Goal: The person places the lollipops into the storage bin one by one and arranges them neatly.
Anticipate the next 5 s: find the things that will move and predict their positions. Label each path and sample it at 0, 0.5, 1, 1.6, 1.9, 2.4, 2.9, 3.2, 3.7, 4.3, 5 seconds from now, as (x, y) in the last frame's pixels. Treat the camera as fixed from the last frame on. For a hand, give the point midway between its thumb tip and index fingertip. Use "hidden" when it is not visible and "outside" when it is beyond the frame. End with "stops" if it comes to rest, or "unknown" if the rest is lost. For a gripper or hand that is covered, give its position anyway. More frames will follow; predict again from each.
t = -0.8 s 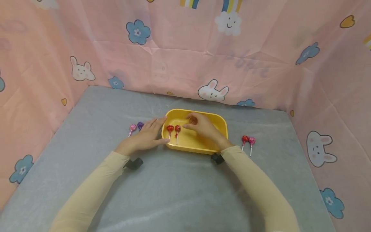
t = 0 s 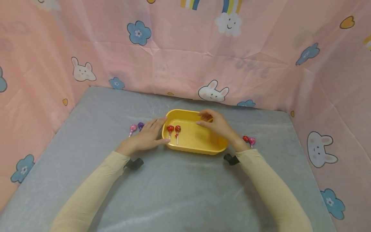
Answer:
right hand: (203, 118) (213, 117) (223, 117) (234, 120) (240, 123) (247, 127) (250, 132) (249, 134) (249, 138) stops

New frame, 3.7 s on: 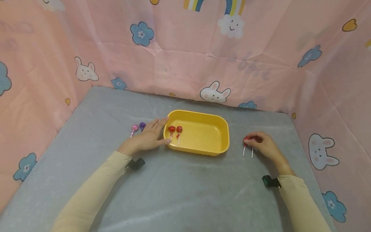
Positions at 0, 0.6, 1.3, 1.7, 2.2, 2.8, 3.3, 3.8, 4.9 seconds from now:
red lollipop: (246, 142) (246, 142) (245, 141) (243, 140) (239, 133) (233, 126) (223, 124) (210, 123) (192, 125)
right hand: (250, 139) (250, 139) (250, 139) (247, 136) (243, 130) (236, 123) (226, 121) (214, 120) (196, 122)

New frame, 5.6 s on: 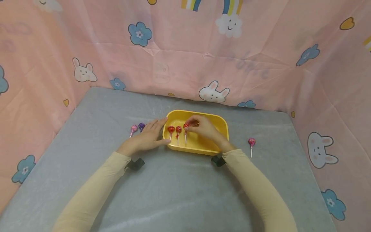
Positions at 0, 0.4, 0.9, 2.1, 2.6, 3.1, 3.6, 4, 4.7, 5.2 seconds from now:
right hand: (190, 126) (189, 128) (189, 129) (188, 129) (188, 129) (190, 129) (197, 127) (204, 125) (222, 119) (236, 122)

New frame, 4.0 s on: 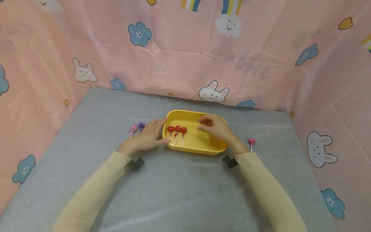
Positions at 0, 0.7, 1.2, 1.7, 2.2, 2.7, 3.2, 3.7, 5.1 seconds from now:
pink lollipop: (252, 143) (252, 143) (252, 143) (252, 143) (252, 143) (252, 143) (251, 143) (251, 143) (238, 136)
right hand: (203, 124) (222, 119) (236, 122) (251, 125) (257, 131) (256, 137) (256, 139) (255, 139) (242, 131)

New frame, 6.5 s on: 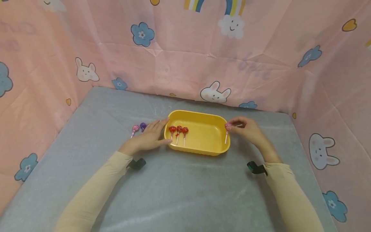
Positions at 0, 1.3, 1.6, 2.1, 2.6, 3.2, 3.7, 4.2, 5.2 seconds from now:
pink lollipop: (228, 130) (206, 126) (202, 127) (196, 128) (193, 130) (192, 132) stops
right hand: (231, 125) (210, 123) (207, 124) (201, 125) (197, 126) (196, 129) stops

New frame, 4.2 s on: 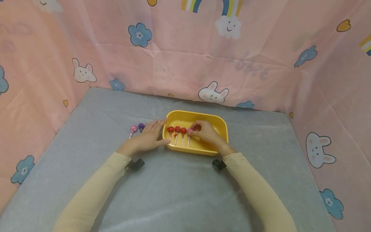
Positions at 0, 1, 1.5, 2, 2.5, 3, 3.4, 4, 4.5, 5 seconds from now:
right hand: (194, 131) (194, 131) (194, 131) (195, 130) (205, 126) (218, 126) (222, 129) (226, 132) stops

